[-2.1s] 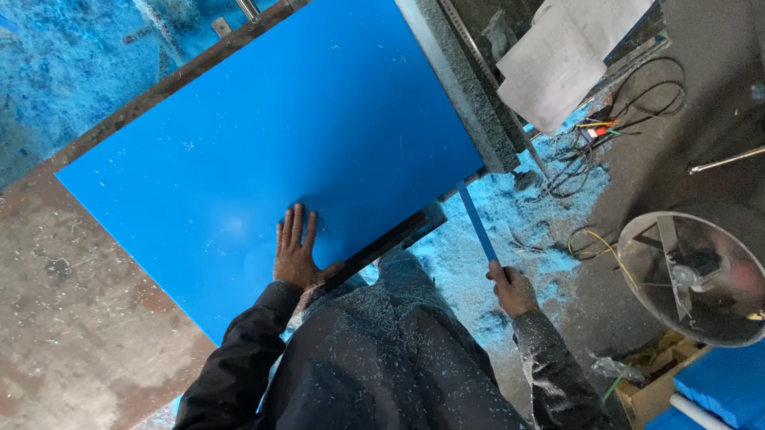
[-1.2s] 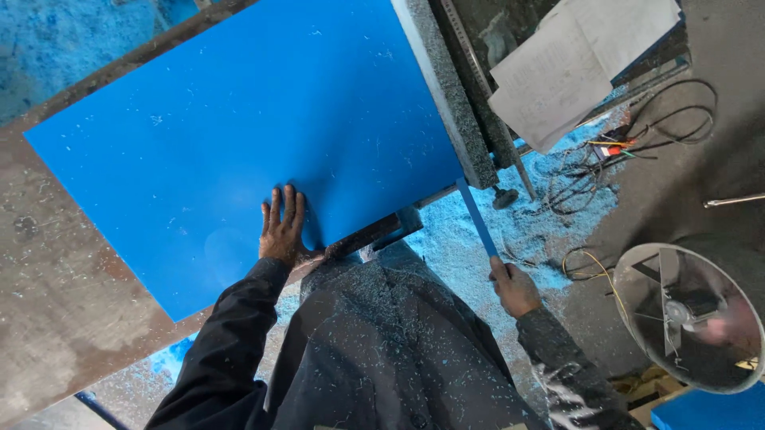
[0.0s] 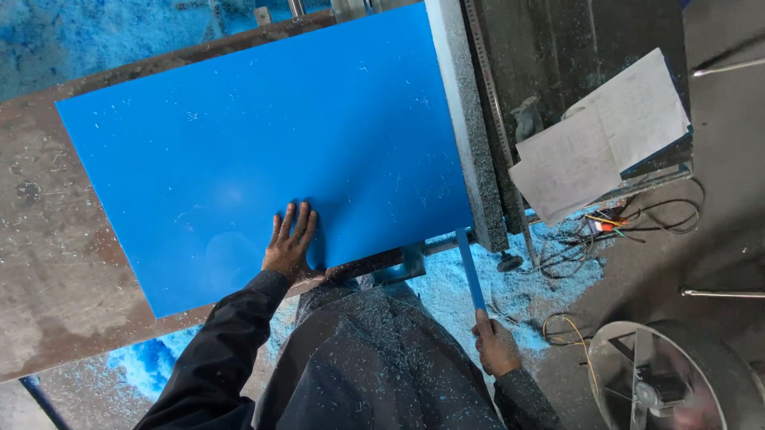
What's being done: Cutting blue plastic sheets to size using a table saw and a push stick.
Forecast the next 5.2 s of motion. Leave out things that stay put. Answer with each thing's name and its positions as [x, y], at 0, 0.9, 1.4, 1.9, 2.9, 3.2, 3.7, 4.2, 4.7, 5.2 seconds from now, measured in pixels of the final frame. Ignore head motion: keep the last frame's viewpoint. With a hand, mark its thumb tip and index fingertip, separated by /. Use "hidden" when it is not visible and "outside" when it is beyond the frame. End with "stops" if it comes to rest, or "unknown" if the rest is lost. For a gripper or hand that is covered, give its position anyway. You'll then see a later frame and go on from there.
large blue plastic sheet: [270, 161] [265, 149] [262, 139] [258, 127] [240, 93] [233, 79] [226, 58] [217, 32] [213, 7] outside
blue push stick: [471, 272] [469, 259] [465, 247] [463, 237] [455, 200] [451, 189] [447, 169] [440, 142] [434, 115] [427, 90]
worn brown sliding saw table: [72, 209] [69, 204] [68, 197] [71, 186] [62, 160] [55, 148] [49, 126] [46, 106] [60, 126] [57, 114]
left hand: [324, 277]/[313, 215] [320, 267]/[309, 200] [317, 259]/[306, 191] [315, 251]/[303, 183] [304, 219]/[289, 145] [301, 211]/[287, 133] [295, 191]/[280, 115] [286, 168]/[271, 90] [274, 142]/[258, 58] [269, 122]/[250, 35]
right hand: [481, 312]/[475, 334] [476, 299]/[471, 320] [473, 290]/[467, 308] [471, 278]/[466, 301] [462, 241]/[458, 263] [459, 229]/[457, 253] [455, 208]/[454, 233] [446, 182]/[446, 208] [440, 152]/[441, 181] [434, 128]/[437, 158]

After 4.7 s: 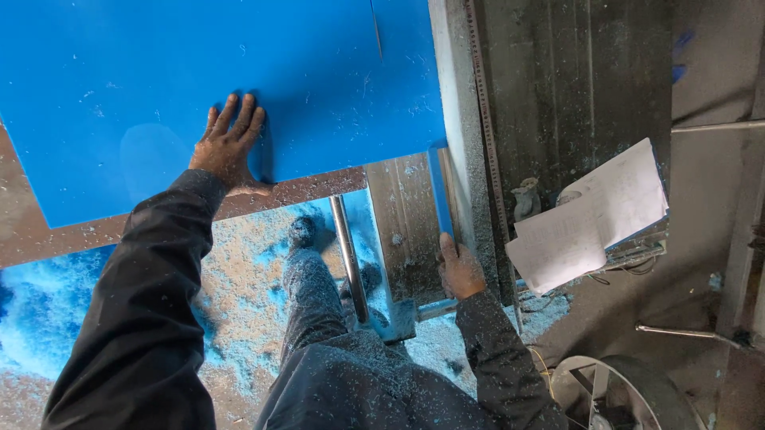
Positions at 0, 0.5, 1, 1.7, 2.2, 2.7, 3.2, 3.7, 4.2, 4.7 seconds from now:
large blue plastic sheet: [218, 60] [210, 40] [209, 17] outside outside outside outside outside outside outside
blue push stick: [441, 195] [438, 170] [437, 148] [437, 117] [427, 17] outside [295, 35] [316, 91] [301, 71] [341, 124]
worn brown sliding saw table: [12, 185] [9, 169] [8, 144] [0, 100] outside outside outside outside outside outside
left hand: [268, 200]/[261, 111] [265, 178]/[255, 85] [263, 157]/[253, 63] [261, 126]/[249, 29] [266, 105]/[250, 4] [261, 62]/outside outside outside outside outside
right hand: [444, 237]/[440, 260] [442, 214]/[439, 238] [441, 191]/[441, 217] [443, 160]/[440, 187] [434, 56]/[436, 91] [297, 55]/[315, 58] [292, 49]/[293, 77] [314, 108]/[310, 135] [237, 90]/[280, 133] [320, 172]/[334, 191]

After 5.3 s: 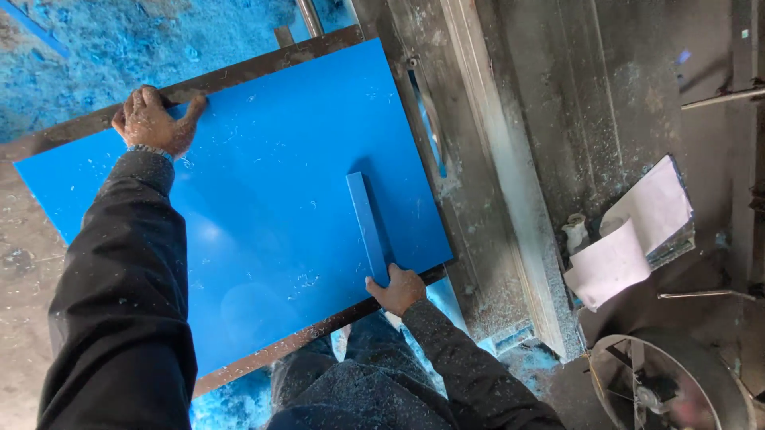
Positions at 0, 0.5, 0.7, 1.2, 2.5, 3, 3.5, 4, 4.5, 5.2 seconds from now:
large blue plastic sheet: [251, 203] [280, 268] [279, 283] [281, 293] [338, 320] [343, 321] [344, 312] [373, 336] [359, 332] [356, 320]
blue push stick: [368, 228] [385, 284] [388, 290] [384, 308] [418, 334] [425, 336] [426, 325] [499, 400] [499, 394] [504, 390]
worn brown sliding saw table: [36, 263] [59, 352] [62, 369] [92, 361] [92, 361] [92, 361] [92, 361] [92, 361] [92, 361] outside
left hand: [202, 104]/[156, 94] [232, 189]/[184, 166] [227, 229]/[192, 200] [140, 322]/[95, 323] [215, 345]/[179, 341] [220, 345]/[179, 344] [231, 356]/[185, 349] outside/[375, 397] [387, 427]/[363, 384] [388, 413]/[365, 377]
right hand: [370, 281]/[386, 277] [381, 340]/[403, 320] [383, 344]/[409, 321] [380, 360]/[407, 340] [420, 382]/[438, 362] [425, 385]/[446, 361] [430, 370]/[446, 352] outside outside outside

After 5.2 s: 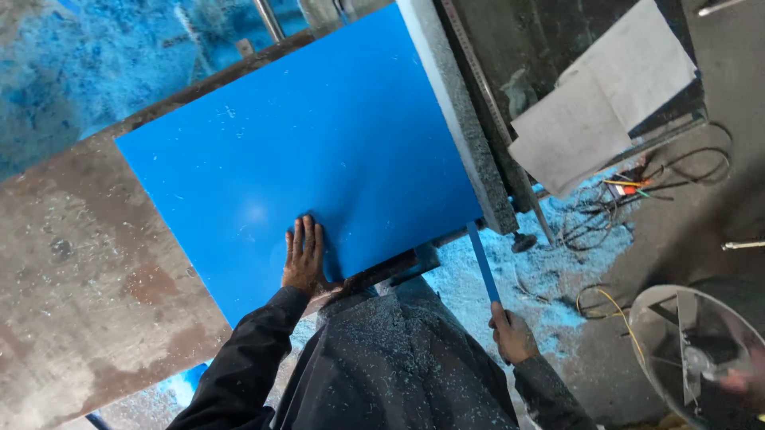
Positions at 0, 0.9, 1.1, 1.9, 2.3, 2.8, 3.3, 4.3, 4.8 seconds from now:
large blue plastic sheet: [305, 167] [305, 166] [305, 166] [297, 156] [290, 149] [284, 140] [277, 129] [253, 83] [232, 51]
blue push stick: [484, 265] [486, 263] [487, 262] [483, 251] [482, 244] [478, 234] [472, 220] [456, 175] [440, 142]
worn brown sliding saw table: [108, 260] [99, 253] [100, 249] [94, 241] [88, 235] [87, 229] [90, 216] [78, 177] [67, 145]
left hand: [347, 277]/[314, 224] [347, 275]/[317, 220] [344, 285]/[318, 221] [310, 237]/[313, 207] [336, 268]/[309, 203] [334, 260]/[305, 195] [327, 252]/[298, 184] [308, 213]/[279, 140] [295, 186]/[263, 110]
right hand: [493, 306]/[493, 328] [496, 300]/[498, 327] [495, 298]/[496, 325] [493, 289]/[493, 316] [491, 282]/[493, 308] [487, 274]/[491, 299] [481, 261]/[486, 286] [464, 214]/[472, 241] [448, 179]/[454, 209]

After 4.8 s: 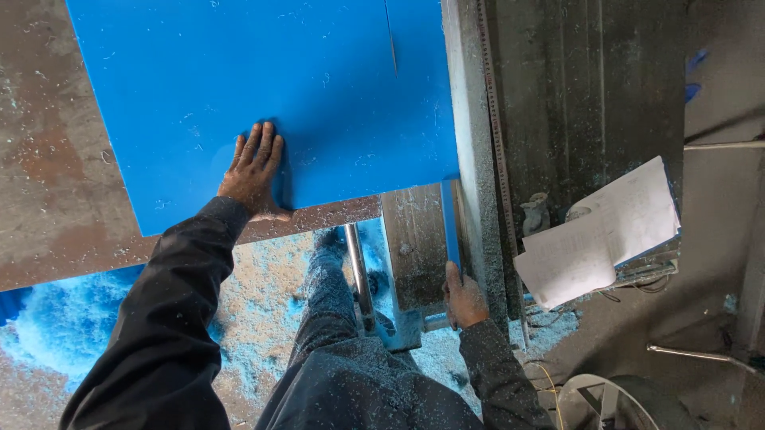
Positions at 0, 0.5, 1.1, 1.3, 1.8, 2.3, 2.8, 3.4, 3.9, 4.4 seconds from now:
large blue plastic sheet: [265, 74] [258, 38] outside outside outside outside outside outside outside outside
blue push stick: [451, 225] [448, 193] [443, 154] [442, 141] [438, 99] [435, 33] outside outside [292, 51] [294, 97]
worn brown sliding saw table: [30, 129] [30, 104] [39, 75] [40, 62] [43, 32] [33, 23] outside outside outside outside
left hand: [289, 225]/[279, 139] [282, 192]/[270, 102] [274, 150]/[260, 54] [271, 137]/[258, 40] [262, 100]/outside [266, 80]/outside [264, 48]/outside outside outside outside
right hand: [450, 266]/[447, 293] [446, 234]/[444, 262] [444, 197]/[442, 227] [443, 184]/[442, 216] [438, 140]/[438, 174] [440, 71]/[444, 114] [372, 48]/[371, 84] [273, 22]/[291, 26] [278, 69]/[286, 98] [287, 110]/[311, 129]

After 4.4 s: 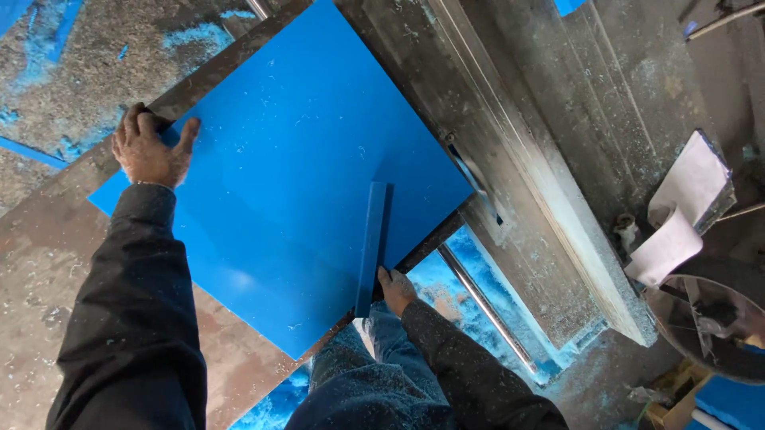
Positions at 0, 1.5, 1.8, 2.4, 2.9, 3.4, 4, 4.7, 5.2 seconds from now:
large blue plastic sheet: [293, 185] [392, 320] [394, 338] [394, 347] [442, 334] [450, 327] [454, 330] [469, 354] [461, 343]
blue push stick: [371, 248] [476, 316] [471, 322] [471, 332] [507, 321] [511, 319] [523, 322] [573, 362] [586, 376]
worn brown sliding saw table: [54, 305] [190, 412] outside outside outside outside outside outside outside
left hand: [192, 121]/[156, 115] [327, 270]/[277, 259] [336, 303]/[297, 291] [306, 392]/[276, 399] [363, 374]/[333, 373] [375, 365]/[343, 365] [379, 367]/[344, 363] outside/[472, 411] outside/[475, 406]
right hand: [379, 271]/[393, 265] [499, 346]/[507, 329] [494, 355]/[508, 330] [492, 365]/[508, 340] [522, 358]/[537, 339] [527, 354]/[540, 332] [536, 359]/[547, 339] [585, 398]/[579, 400] [612, 413]/[603, 418]

